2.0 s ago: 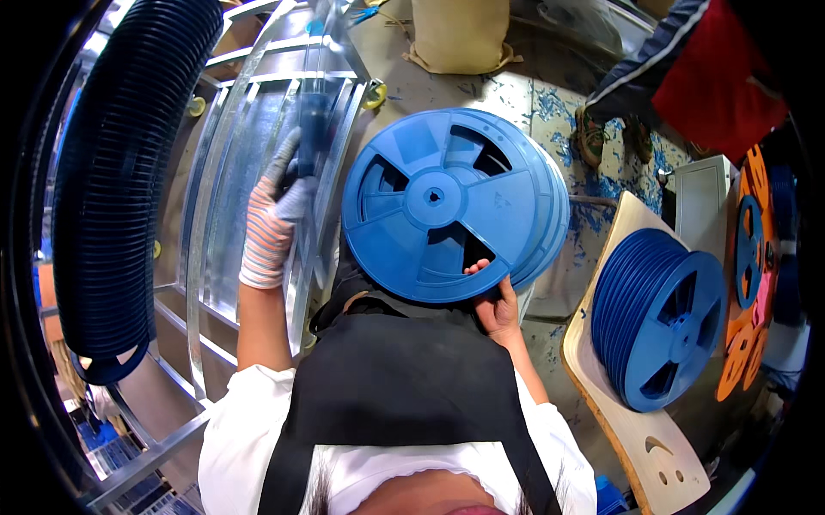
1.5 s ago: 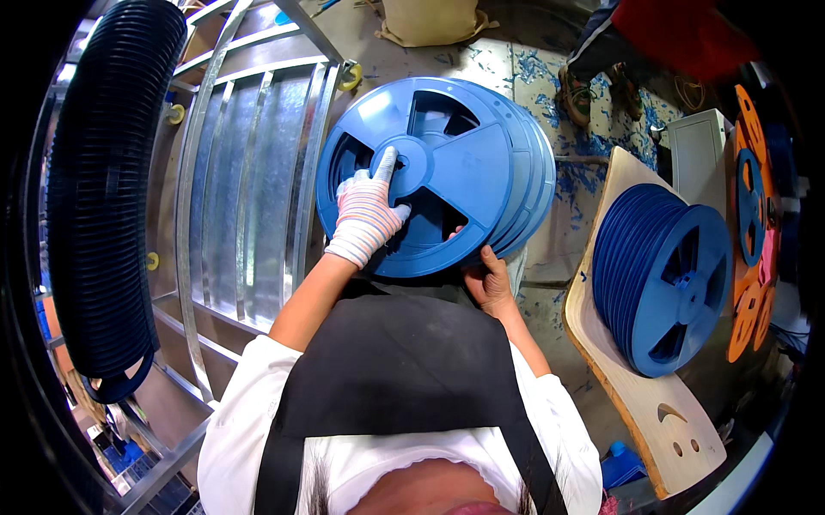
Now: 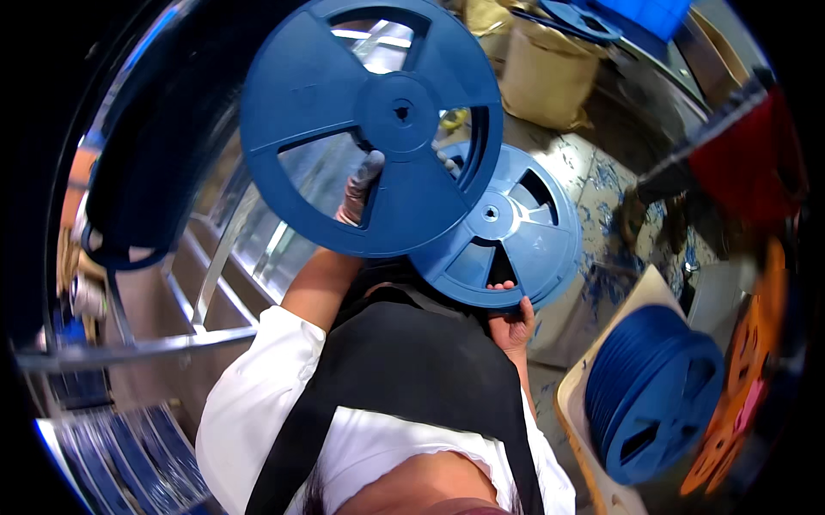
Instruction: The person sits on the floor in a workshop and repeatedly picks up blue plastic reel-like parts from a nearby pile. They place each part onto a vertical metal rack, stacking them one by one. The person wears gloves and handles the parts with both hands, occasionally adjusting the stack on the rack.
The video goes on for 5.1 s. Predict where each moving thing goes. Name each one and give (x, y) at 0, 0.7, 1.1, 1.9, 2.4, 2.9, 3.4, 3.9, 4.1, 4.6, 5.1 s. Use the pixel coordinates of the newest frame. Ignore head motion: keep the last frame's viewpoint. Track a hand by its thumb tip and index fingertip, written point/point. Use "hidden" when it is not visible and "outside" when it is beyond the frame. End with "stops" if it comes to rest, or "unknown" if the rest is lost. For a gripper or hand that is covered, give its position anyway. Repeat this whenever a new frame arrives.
bunch of blue plastic reel discs: (387, 118) (462, 151) (460, 151) (459, 154) (457, 152) (454, 156) (453, 156) (301, 165) (185, 256) (138, 302) (125, 277)
blue plastic reel discs: (494, 219) (506, 249) (506, 249) (506, 249) (506, 249) (506, 252) (507, 246) (494, 227) (499, 225) (487, 219) (488, 218)
left hand: (370, 145)/(430, 139) (448, 164)/(492, 172) (446, 169)/(490, 182) (448, 171)/(491, 182) (449, 166)/(489, 174) (446, 164)/(478, 162) (450, 168)/(479, 166) (305, 216)/(315, 194) (218, 278)/(212, 260) (158, 295)/(149, 291) (140, 268)/(137, 267)
right hand: (529, 300)/(513, 285) (531, 278)/(536, 271) (456, 204)/(464, 205) (456, 200)/(468, 205) (485, 192)/(492, 196) (512, 264)/(516, 257) (584, 261)/(591, 257) (487, 244)/(498, 209) (491, 242)/(499, 207) (481, 237)/(487, 203) unknown

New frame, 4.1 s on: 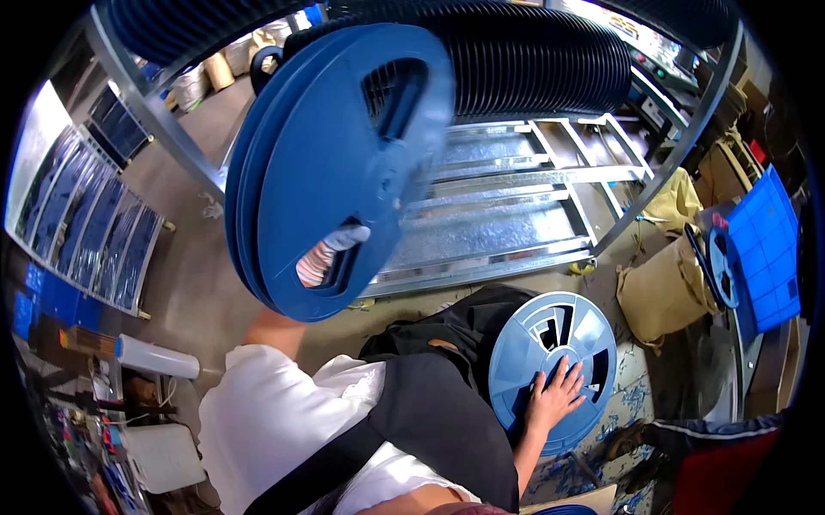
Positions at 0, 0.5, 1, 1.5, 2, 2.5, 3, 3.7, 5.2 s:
bunch of blue plastic reel discs: (346, 171) (263, 154) (270, 123) (275, 102) (280, 94) (284, 97) hidden hidden hidden
blue plastic reel discs: (556, 370) (552, 358) (553, 358) (554, 358) (557, 358) (561, 358) (554, 351) (550, 356) (498, 218)
left hand: (357, 218)/(360, 197) (289, 171)/(279, 157) (292, 133)/(286, 128) (276, 94)/(287, 88) (259, 65)/(284, 65) (263, 75)/(284, 81) (366, 121)/(361, 98) (526, 369)/(559, 334) (461, 218)/(500, 244)

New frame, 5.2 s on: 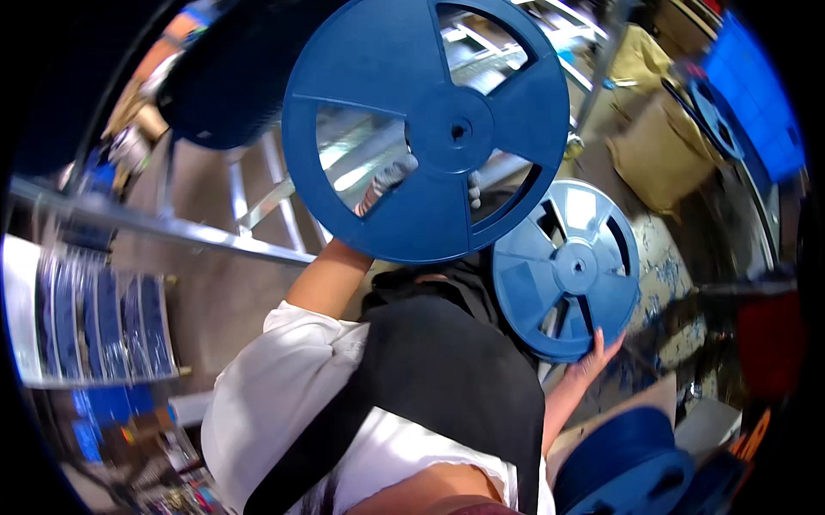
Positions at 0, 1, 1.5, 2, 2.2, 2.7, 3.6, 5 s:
blue plastic reel discs: (441, 129) (232, 165) (524, 163) (585, 227) (583, 227) (583, 223) (477, 163) (170, 167)
blue plastic reel disc: (570, 268) (582, 259) (576, 278) (586, 294) (586, 294) (586, 294) (579, 279) (576, 271)
left hand: (396, 145)/(454, 155) (228, 201)/(268, 163) (499, 183)/(543, 193) (555, 232)/(573, 250) (552, 232)/(567, 250) (551, 233)/(567, 251) (437, 176)/(495, 201) (188, 174)/(180, 168)
right hand: (599, 329)/(621, 324) (609, 321)/(624, 313) (584, 340)/(616, 334) (550, 266)/(552, 253) (550, 257)/(552, 250) (566, 250)/(565, 245) (627, 270)/(663, 258) (614, 240)/(623, 225)

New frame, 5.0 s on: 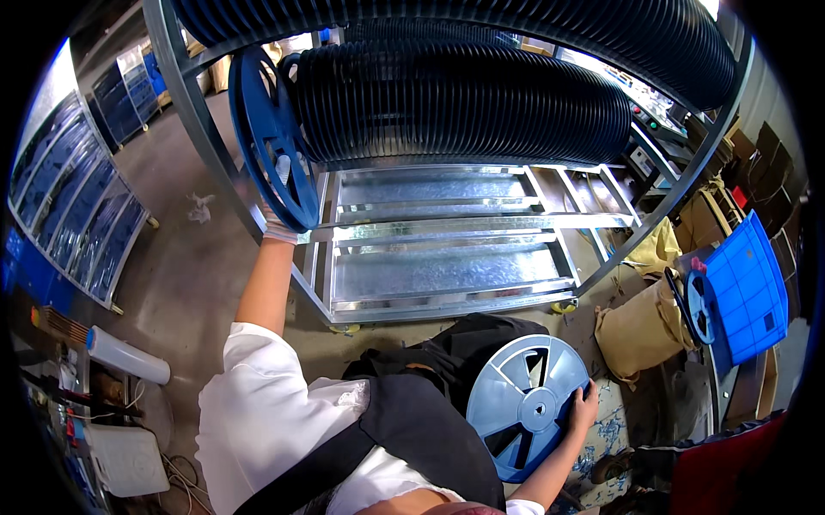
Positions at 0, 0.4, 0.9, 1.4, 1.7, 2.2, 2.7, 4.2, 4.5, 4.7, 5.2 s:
blue plastic reel discs: (275, 139) (281, 131) (294, 112) (294, 107) (292, 109) (288, 112) (305, 112) (296, 106) hidden hidden hidden
blue plastic reel disc: (534, 408) (536, 412) (537, 413) (538, 415) (539, 418) (541, 416) (546, 414) (547, 413) (530, 414) (530, 422) (550, 400)
left hand: (287, 158)/(281, 147) (291, 141)/(298, 139) (265, 112)/(284, 114) (291, 94)/(280, 88) (293, 109)/(285, 98) (307, 134)/(289, 120) (288, 124)/(297, 130) (290, 123)/(297, 121) (321, 157)/(314, 146) (459, 206)/(463, 185) (532, 407)/(589, 389)
right hand: (579, 390)/(590, 380) (580, 390)/(591, 379) (578, 389)/(589, 379) (578, 390)/(589, 380) (579, 392)/(589, 383) (579, 391)/(589, 380) (579, 392)/(590, 382) (587, 393)/(594, 385) (595, 401)/(605, 399) (600, 419)/(609, 412) (626, 410)/(633, 398)

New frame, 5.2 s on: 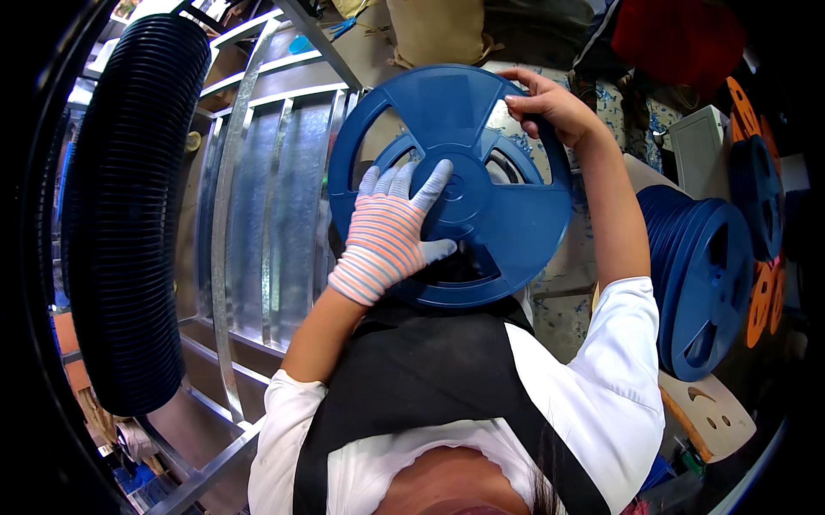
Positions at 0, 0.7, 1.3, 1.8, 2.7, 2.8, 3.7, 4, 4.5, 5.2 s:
blue plastic reel disc: (452, 187) (328, 148) (341, 155) (346, 159) (166, 217) (162, 229) (148, 382) (133, 398) (149, 432) (142, 434)
left hand: (440, 237)/(442, 158) (306, 177)/(346, 144) (328, 167)/(344, 154) (190, 336)/(177, 326) (140, 344)/(135, 382) (140, 344)/(135, 382) (175, 375)/(168, 365) (187, 390)/(179, 380) (188, 375)/(186, 370) (145, 430)/(143, 440)
right hand: (505, 100)/(495, 80) (497, 95)/(471, 88) (424, 256)/(416, 211) (432, 202)/(423, 171) (334, 209)/(311, 212) (315, 204)/(303, 222) (154, 315)/(164, 330) (121, 323)/(136, 344) (158, 413)/(163, 411) (232, 233)/(228, 232)

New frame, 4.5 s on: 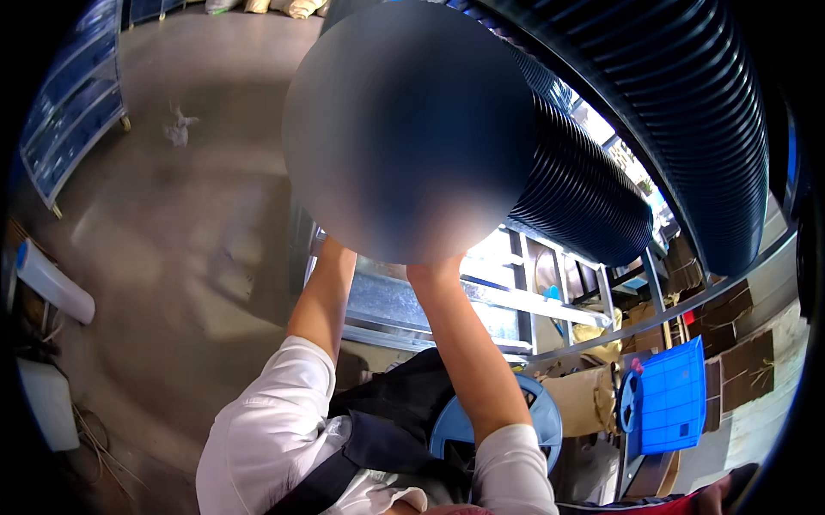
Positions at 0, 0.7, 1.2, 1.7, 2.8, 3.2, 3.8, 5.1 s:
blue plastic reel disc: (419, 139) (385, 93) (389, 96) (374, 95) hidden hidden hidden hidden
blue plastic reel disc: (498, 431) (498, 431) (496, 442) (490, 440) (519, 442) (504, 478) outside outside
left hand: (357, 166)/(355, 160) (391, 108)/(371, 84) (417, 109)/(401, 78) (415, 197)/(392, 153) (482, 444)/(507, 416) (477, 476)/(508, 464) outside outside
right hand: (445, 189)/(428, 185) (532, 333)/(524, 319) (556, 406)/(547, 395) (545, 433)/(556, 424) (525, 488)/(524, 481) outside/(502, 512) outside outside

